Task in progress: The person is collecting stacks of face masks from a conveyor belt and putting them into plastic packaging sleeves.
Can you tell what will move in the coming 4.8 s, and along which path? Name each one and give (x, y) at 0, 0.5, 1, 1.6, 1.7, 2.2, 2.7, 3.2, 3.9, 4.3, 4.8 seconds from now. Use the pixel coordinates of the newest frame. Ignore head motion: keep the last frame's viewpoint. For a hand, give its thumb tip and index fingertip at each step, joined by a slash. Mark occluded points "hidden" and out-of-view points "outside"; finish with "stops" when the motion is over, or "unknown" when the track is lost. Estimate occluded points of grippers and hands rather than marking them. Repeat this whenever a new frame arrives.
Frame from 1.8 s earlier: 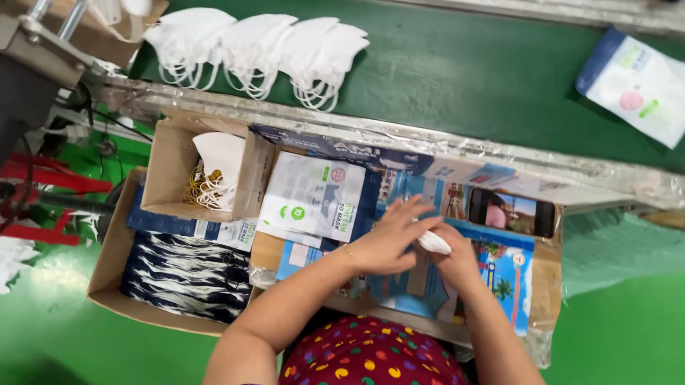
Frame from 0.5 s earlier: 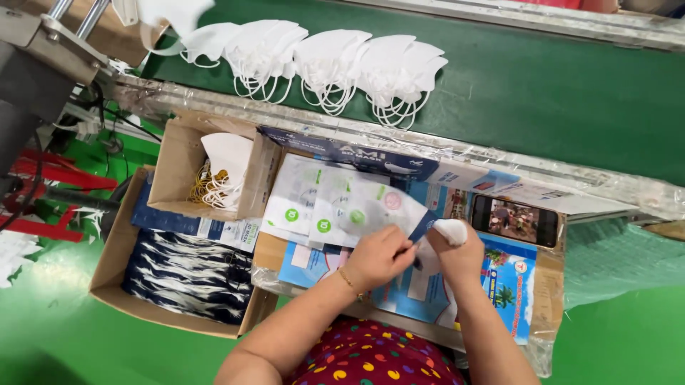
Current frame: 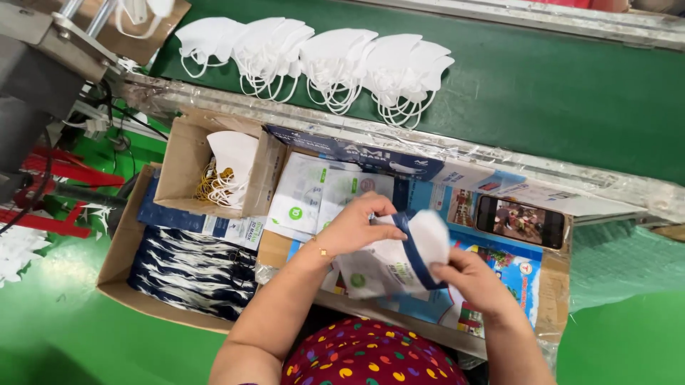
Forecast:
stack of white masks: (407, 70) (407, 70) (407, 70) (422, 55) (453, 68) (444, 238) (502, 272) (497, 237) (453, 235) (437, 234) hidden
white and navy mask pouch: (391, 262) (399, 270) (397, 270) outside outside hidden hidden hidden hidden hidden hidden
white and navy mask pouch: (353, 199) (353, 199) (353, 199) (353, 199) (353, 199) (353, 199) (379, 206) (370, 200) (399, 209) (411, 266) (401, 270)
left hand: (402, 240)/(397, 224) (418, 254)/(414, 248) (416, 247)/(408, 240) (401, 75)/(402, 54) (422, 104)/(424, 84) (419, 260)/(439, 199) (410, 221)/(407, 192) (400, 216)/(398, 204) (424, 245)/(414, 244) (416, 250)/(415, 220) (426, 267)/(429, 243)
right hand: (431, 272)/(422, 259) (423, 263)/(423, 248) (430, 254)/(429, 250) (497, 236)/(493, 218) (499, 237)/(506, 215) (443, 257)/(464, 224) (483, 263)/(479, 249) (496, 258)/(496, 257) (438, 240)/(445, 232) (435, 266)/(432, 253) (424, 278)/(422, 271)

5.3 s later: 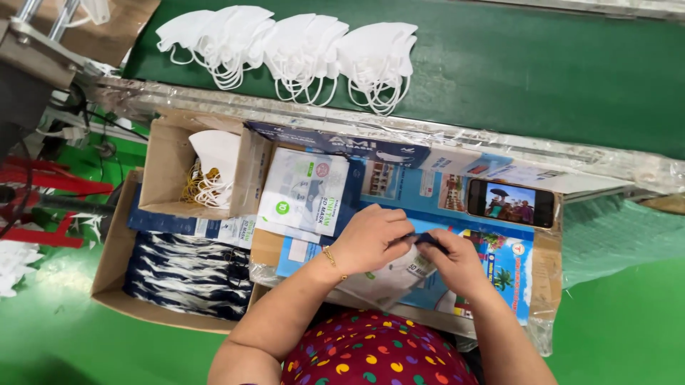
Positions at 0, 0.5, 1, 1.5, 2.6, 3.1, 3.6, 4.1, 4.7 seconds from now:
stack of white masks: (377, 57) (377, 57) (441, 80) (417, 235) (425, 240) (429, 225) (415, 229) hidden hidden
white and navy mask pouch: (394, 273) (430, 205) (624, 66) stops
white and navy mask pouch: (310, 192) (310, 192) (310, 192) (310, 192) (320, 201) (364, 204) (379, 260) (385, 265) (386, 263)
left hand: (410, 246)/(405, 239) (396, 180)/(396, 171) (415, 118)/(412, 88) (404, 255)/(418, 194) (362, 202)/(352, 203) (396, 242)/(389, 240) (391, 243)/(387, 214) (403, 249)/(397, 244) (400, 242)/(397, 236)
right hand: (423, 249)/(421, 240) (479, 227)/(470, 218) (477, 230)/(483, 205) (409, 254)/(428, 214) (425, 254)/(425, 244) (418, 230)/(423, 218) (412, 260)/(409, 240) (414, 254)/(410, 244) (411, 246)/(410, 239)

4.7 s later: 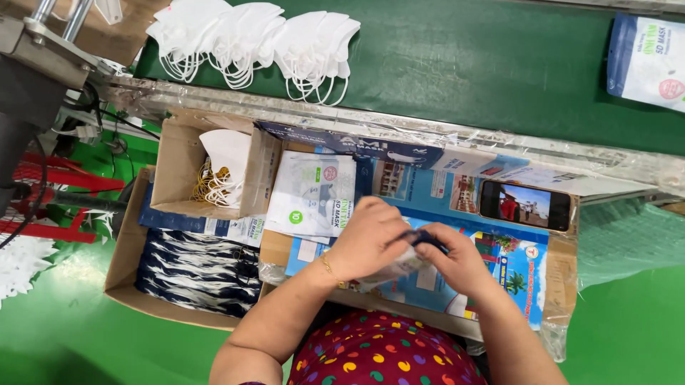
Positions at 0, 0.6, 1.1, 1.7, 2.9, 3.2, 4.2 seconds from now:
stack of white masks: (316, 47) (359, 52) (450, 210) (432, 245) (402, 244) (424, 224) hidden
white and navy mask pouch: (394, 262) (634, 87) (634, 87) hidden hidden hidden hidden
white and navy mask pouch: (318, 194) (318, 194) (318, 194) (318, 194) (360, 204) (354, 230) (305, 278)
left hand: (409, 241)/(406, 235) (379, 93)/(359, 30) (420, 220)/(426, 179) (420, 250)/(433, 210) (389, 221)/(382, 221) (397, 229)/(389, 231) (355, 231)/(349, 228)
right hand: (419, 245)/(418, 238) (515, 214)/(505, 198) (461, 234)/(473, 203) (417, 252)/(423, 226) (411, 235)/(415, 221) (418, 215)/(421, 208) (390, 263)/(384, 259)

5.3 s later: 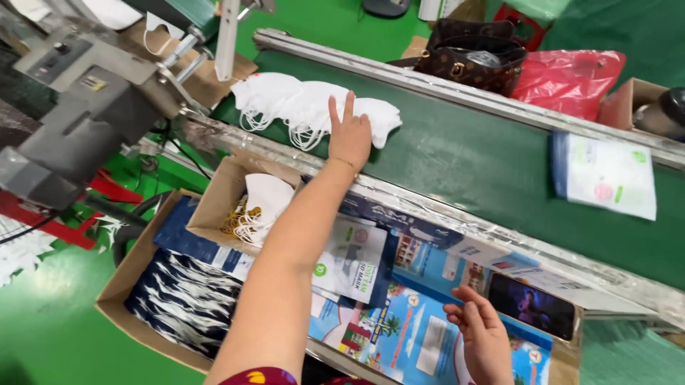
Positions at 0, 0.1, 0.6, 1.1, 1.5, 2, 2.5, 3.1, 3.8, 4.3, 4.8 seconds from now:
stack of white masks: (372, 119) (402, 125) (422, 298) (430, 308) (469, 331) (409, 310) (424, 293) hidden hidden hidden hidden
stack of white masks: (311, 108) (311, 108) (311, 108) (311, 108) (311, 108) (311, 108) (311, 108) (311, 108) (311, 108) (311, 108) (383, 118)
white and navy mask pouch: (351, 260) (351, 260) (351, 260) (351, 260) (351, 252) (376, 262) (365, 284) (379, 336) (363, 323) (390, 309) (574, 184)
left hand: (368, 134)/(369, 115) (389, 149)/(394, 132) (406, 315)/(410, 252) (396, 310)/(413, 279) (379, 280)/(379, 269) (400, 294)/(393, 291) (400, 293)/(395, 290) (411, 337)/(412, 322) (395, 306)/(392, 298) (398, 275)/(395, 265) (383, 137)/(390, 114)
right hand: (475, 304)/(467, 288) (474, 308)/(469, 291) (428, 322)/(447, 288) (435, 335)/(434, 317) (471, 330)/(472, 323) (418, 326)/(419, 310) (413, 321)/(413, 308) (429, 353)/(420, 335) (406, 311)/(405, 306) (440, 311)/(438, 310) (469, 310)/(461, 293)

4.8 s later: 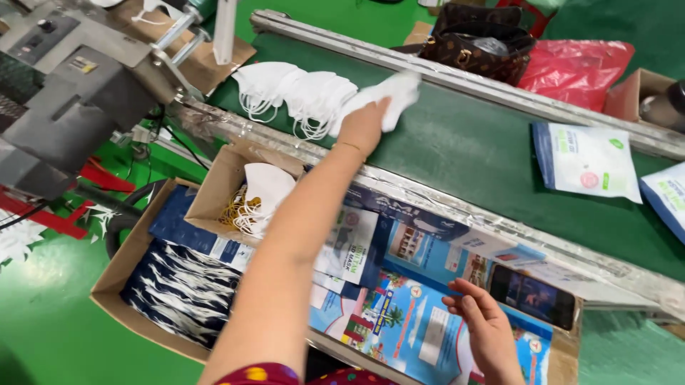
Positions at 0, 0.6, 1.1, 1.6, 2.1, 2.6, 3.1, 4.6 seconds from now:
stack of white masks: (380, 103) (399, 221) (428, 288) (421, 300) (427, 292) (422, 295) (431, 294) hidden
white and navy mask pouch: (348, 246) (348, 246) (348, 246) (348, 246) (348, 246) (348, 246) (339, 243) (399, 321)
left hand: (380, 122)/(388, 99) (375, 227)/(386, 215) (400, 276)/(392, 237) (409, 309)/(426, 268) (409, 298)/(424, 262) (391, 279)/(404, 259) (375, 243)/(368, 237) (418, 298)/(412, 295)
right hand: (470, 297)/(462, 280) (458, 290)/(454, 289) (440, 306)/(444, 287) (409, 337)/(448, 280) (424, 305)/(442, 280) (432, 314)/(430, 299) (449, 304)/(447, 286) (420, 302)/(418, 295)

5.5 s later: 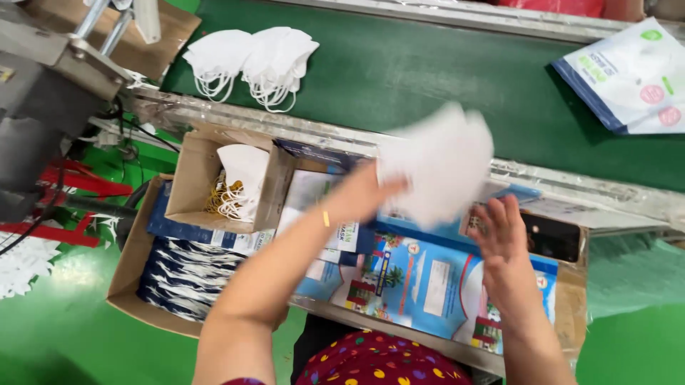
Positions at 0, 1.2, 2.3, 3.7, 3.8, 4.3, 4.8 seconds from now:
stack of white masks: (437, 166) (430, 296) (409, 271) hidden hidden hidden hidden
stack of white masks: (278, 61) (278, 61) (278, 61) (278, 61) (342, 64) (436, 229) (425, 250)
white and navy mask pouch: (319, 212) (336, 206) (407, 281) (566, 149) (611, 116) stops
left hand: (406, 181)/(411, 162) (378, 215)/(370, 213) (416, 285)/(415, 257) (370, 118)/(349, 64) (355, 95)/(340, 57) (417, 248)/(414, 199) (413, 266)/(429, 225)
right hand: (477, 242)/(488, 206) (438, 282)/(431, 275) (428, 288)/(420, 277) (520, 222)/(503, 206) (497, 231)/(485, 215) (455, 254)/(460, 230) (414, 262)/(422, 237)

